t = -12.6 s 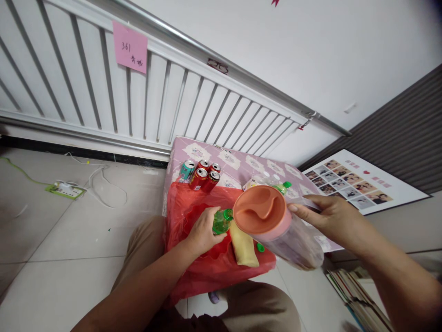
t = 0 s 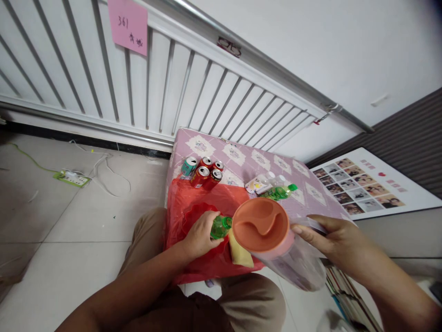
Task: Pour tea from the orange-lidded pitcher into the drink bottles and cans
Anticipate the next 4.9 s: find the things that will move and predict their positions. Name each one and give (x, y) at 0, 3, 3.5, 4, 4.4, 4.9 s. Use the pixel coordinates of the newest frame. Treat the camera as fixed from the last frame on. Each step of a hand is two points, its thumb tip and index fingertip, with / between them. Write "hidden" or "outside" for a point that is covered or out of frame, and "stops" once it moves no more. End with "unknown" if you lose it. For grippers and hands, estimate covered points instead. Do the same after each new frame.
orange-lidded pitcher: hidden hidden hidden hidden (268, 202) (249, 195)

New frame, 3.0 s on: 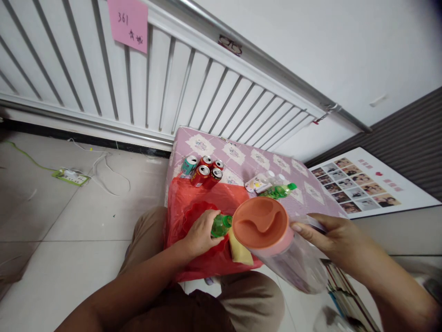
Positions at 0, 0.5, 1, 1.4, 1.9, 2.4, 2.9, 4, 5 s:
orange-lidded pitcher: hidden hidden hidden (268, 201) (249, 194) stops
green plastic bottle: (220, 226) (220, 225) (218, 226) (216, 226) (215, 227) (213, 227) (211, 226) (215, 226) (217, 226)
green bottle cap: hidden hidden hidden (264, 249) (264, 249) (264, 249) (260, 248) (238, 227) (238, 222)
left hand: (221, 236)/(219, 212) (220, 237)/(219, 211) (218, 237)/(218, 210) (217, 236)/(216, 211) (217, 236)/(214, 211) (217, 236)/(211, 212) (216, 234)/(210, 212) (218, 236)/(215, 212) (220, 237)/(216, 211)

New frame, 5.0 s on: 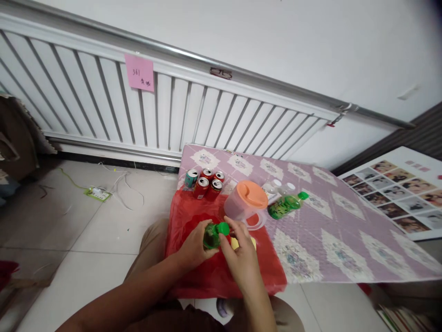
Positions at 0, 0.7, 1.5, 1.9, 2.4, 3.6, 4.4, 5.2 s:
right hand: (223, 233)/(222, 217) (219, 234)/(215, 222) (219, 232)/(218, 216) (215, 231)/(218, 224) (217, 234)/(220, 217) (215, 233)/(217, 224) stops

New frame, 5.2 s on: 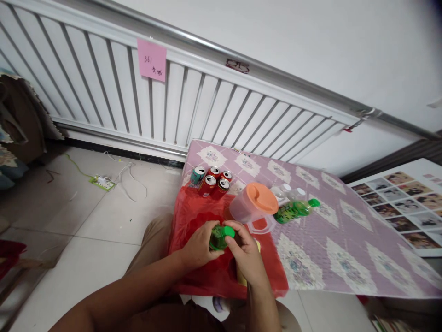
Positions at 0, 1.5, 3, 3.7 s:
green plastic bottle: (219, 238) (217, 239) (211, 245) (214, 241)
green bottle cap: (229, 232) (222, 232) hidden (219, 233)
folded yellow cloth: (249, 261) (256, 254) (232, 233) (242, 249)
left hand: (221, 250)/(219, 224) (218, 250)/(216, 223) (219, 248)/(222, 232) (217, 250)/(215, 224)
right hand: (226, 235)/(225, 224) (245, 247)/(247, 238) (235, 254)/(218, 229) (231, 261)/(235, 236)

